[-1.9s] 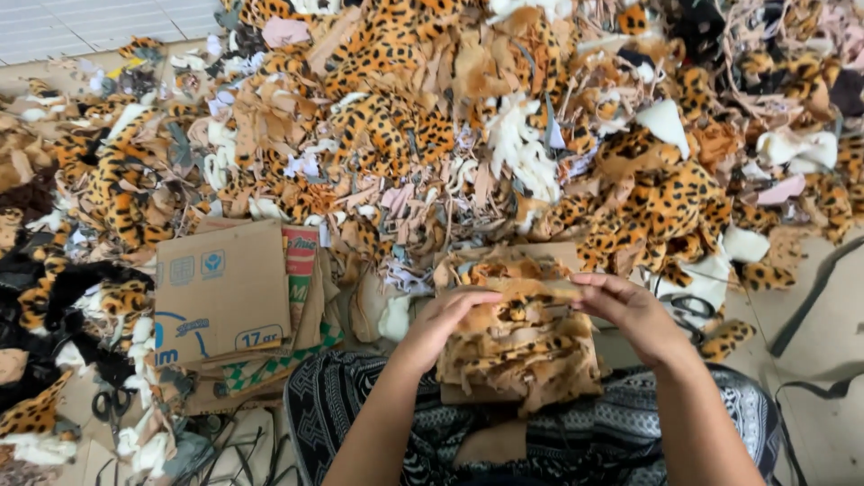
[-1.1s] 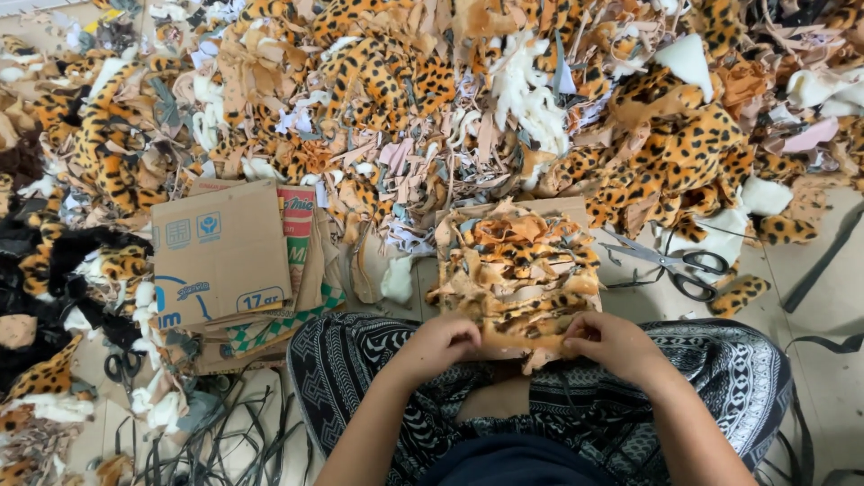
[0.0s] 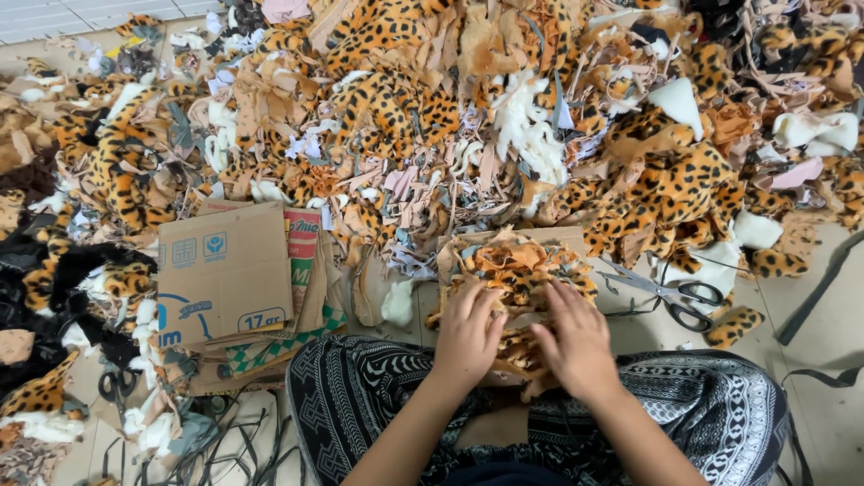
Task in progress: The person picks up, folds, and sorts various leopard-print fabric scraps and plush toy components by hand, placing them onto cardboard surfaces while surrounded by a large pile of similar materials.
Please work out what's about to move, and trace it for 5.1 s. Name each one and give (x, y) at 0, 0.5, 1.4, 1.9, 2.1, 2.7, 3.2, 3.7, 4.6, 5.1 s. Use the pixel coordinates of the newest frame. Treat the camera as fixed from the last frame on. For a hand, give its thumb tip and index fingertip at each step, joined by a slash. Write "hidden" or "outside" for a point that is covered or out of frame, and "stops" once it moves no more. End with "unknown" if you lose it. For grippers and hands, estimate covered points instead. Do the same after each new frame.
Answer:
stack of fur scraps on cardboard: (517, 306) (517, 306) (517, 306) (517, 306) (517, 306) (510, 309) (508, 306) (507, 316) (503, 296) (503, 296)
left hand: (500, 313)/(497, 291) (520, 296)/(514, 266) (513, 293)/(512, 260) (507, 295)/(502, 261) (502, 289)/(496, 262) (414, 263)/(421, 279) (418, 279)/(422, 298) (399, 249)/(411, 272) (484, 295)/(482, 257) (514, 325)/(497, 275)
right hand: (532, 325)/(547, 285) (518, 303)/(527, 265) (522, 291)/(533, 259) (522, 279)/(534, 252) (605, 240)/(609, 242) (587, 245)/(587, 257) (568, 272)/(573, 295) (564, 244)/(567, 265) (507, 253)/(546, 238) (582, 245)/(606, 252)

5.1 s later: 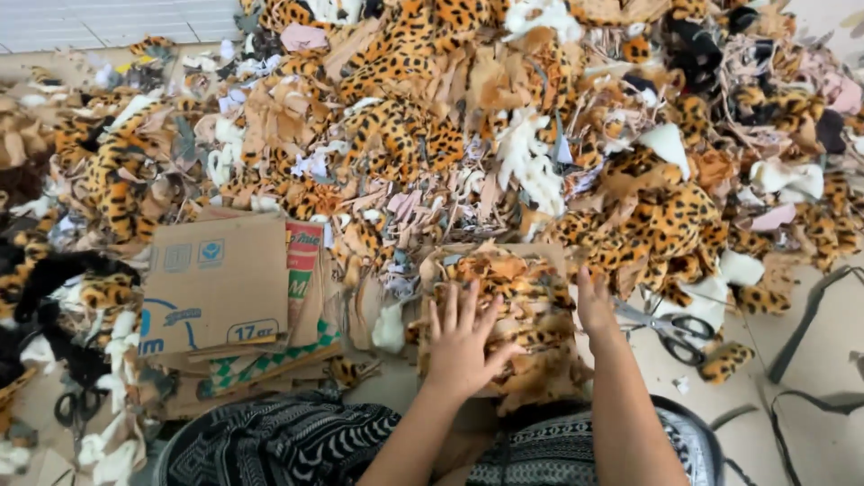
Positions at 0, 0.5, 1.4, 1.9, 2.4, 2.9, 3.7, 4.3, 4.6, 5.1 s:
stack of fur scraps on cardboard: (510, 325) (510, 325) (510, 325) (493, 329) (464, 330) (465, 320) stops
left hand: (518, 342)/(500, 293) (493, 333)/(496, 287) (476, 321)/(478, 287) (410, 275)/(394, 282) (396, 272)/(395, 278) (442, 318)/(436, 277) (400, 234)/(412, 231) (423, 141)/(434, 161) (440, 159)/(450, 159) (430, 181)/(438, 180)
right hand: (583, 266)/(603, 275) (542, 256)/(533, 296) (408, 168)/(416, 160) (529, 260)/(551, 268) (511, 275)/(521, 292) (454, 299)/(474, 265) (489, 223)/(492, 215) (449, 167)/(443, 159) (467, 193)/(480, 177) (480, 215)/(490, 211)

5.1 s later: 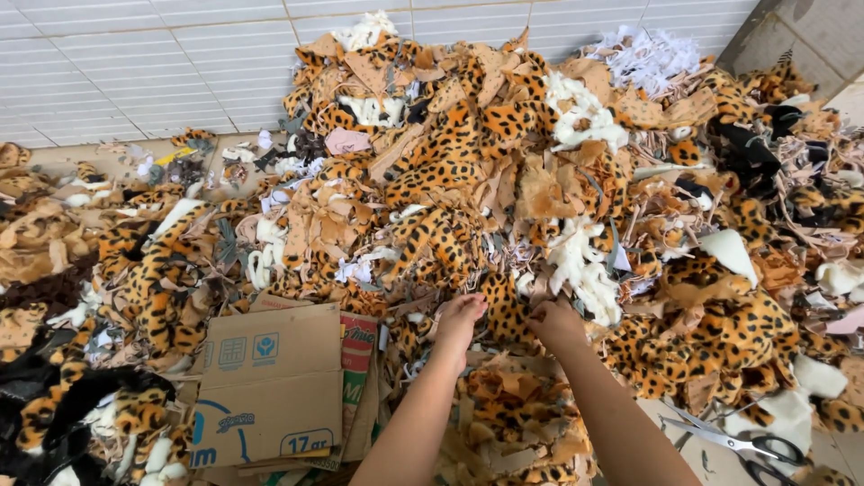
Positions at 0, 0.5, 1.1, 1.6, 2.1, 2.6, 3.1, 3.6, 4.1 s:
wide leopard-print fur piece: (505, 305) (515, 284) (541, 345) (504, 409) (497, 416) (470, 418) stops
small tan-backed leopard scrap: hidden hidden hidden (521, 336) (521, 336) (521, 336) (513, 331) (538, 387) (551, 411)
left hand: (479, 300)/(485, 296) (489, 292)/(494, 285) (519, 352)/(511, 317) (462, 381)/(463, 362) (453, 393)/(456, 360) (539, 449)/(532, 393) (537, 439)/(526, 391) (537, 427)/(511, 377) (544, 375)/(552, 373)
right hand: (525, 322)/(533, 316) (516, 292)/(525, 277) (570, 315)/(558, 296) (538, 392)/(546, 377) (536, 374)/(539, 366) (562, 291)/(556, 283) (534, 328)/(526, 315) (549, 404)/(547, 392) (578, 380)/(570, 371)

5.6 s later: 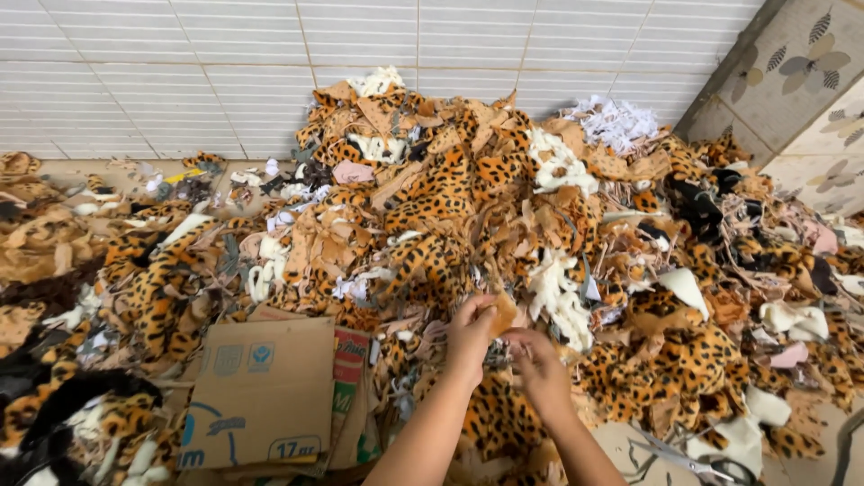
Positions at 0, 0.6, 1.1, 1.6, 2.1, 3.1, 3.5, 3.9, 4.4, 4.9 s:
plain tan fur strip: (502, 315) (505, 383) (499, 397) (498, 416) (466, 430) (467, 444) stops
short leopard-print fur piece: hidden hidden hidden hidden hidden hidden hidden (434, 261) (479, 270) (486, 393)
left hand: (490, 306)/(500, 302) (460, 402)/(475, 384) (456, 413)/(465, 396) (491, 426)/(504, 397) (435, 425)/(430, 404) (445, 439)/(439, 416) (447, 354)/(444, 326) (443, 294)/(430, 276) (476, 268)/(472, 257) (472, 382)/(475, 377)
right hand: (515, 347)/(503, 336) (566, 354)/(565, 352) (590, 365)/(589, 368) (517, 408)/(508, 419) (503, 439)/(505, 434) (485, 439)/(489, 409) (450, 322)/(452, 297) (455, 281)/(449, 258) (480, 303)/(488, 269) (509, 409)/(506, 393)

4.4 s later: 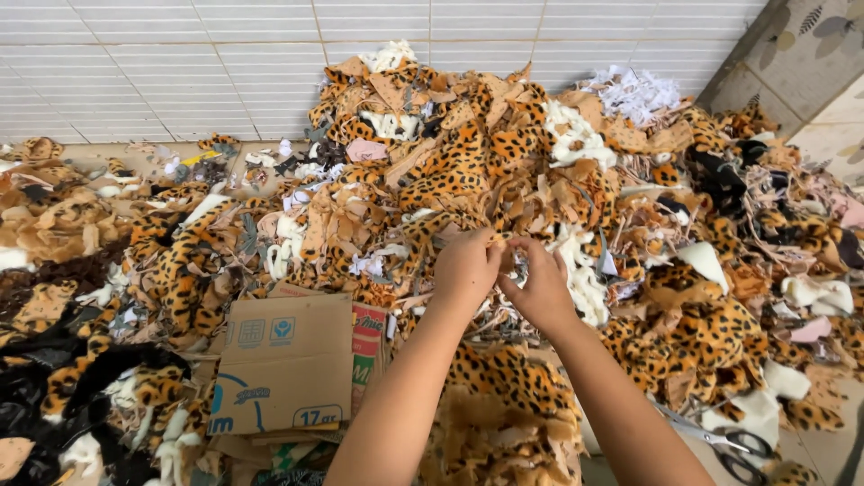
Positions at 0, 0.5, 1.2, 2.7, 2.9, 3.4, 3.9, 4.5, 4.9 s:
short leopard-print fur piece: (499, 247) (507, 365) (534, 414) (505, 442) stops
left hand: (497, 244)/(493, 234) (495, 355)/(497, 351) (519, 410)/(503, 375) (473, 440)/(480, 427) (504, 461)/(494, 414) (504, 451)/(492, 408) (442, 399)/(414, 383) (474, 388)/(444, 356) (509, 402)/(500, 367)
right hand: (501, 279)/(508, 246) (531, 383)/(527, 367) (518, 431)/(519, 388) (538, 454)/(533, 428) (507, 466)/(534, 416) (511, 449)/(532, 406) (563, 428)/(571, 392) (561, 401)/(573, 374) (518, 403)/(528, 369)

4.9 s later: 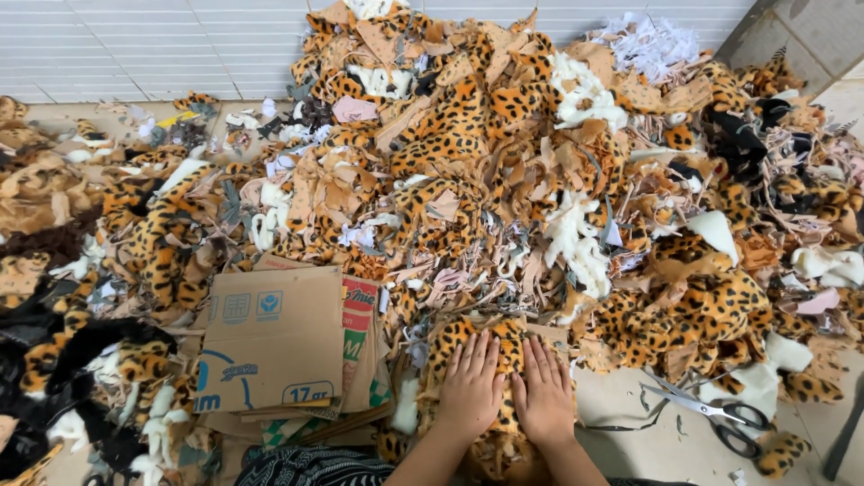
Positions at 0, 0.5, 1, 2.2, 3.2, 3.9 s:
long leopard-print fur piece: hidden hidden hidden (489, 172) (512, 152) (518, 365)
left hand: (506, 374)/(497, 339) (504, 372)/(495, 338) (487, 261)/(487, 229) (485, 206)/(470, 188) (481, 163)/(444, 152) (472, 351)/(460, 334)
right hand: (514, 375)/(525, 341) (513, 373)/(525, 340) (491, 266)/(496, 235) (486, 179)/(524, 138) (555, 124)/(565, 131) (579, 373)/(574, 328)

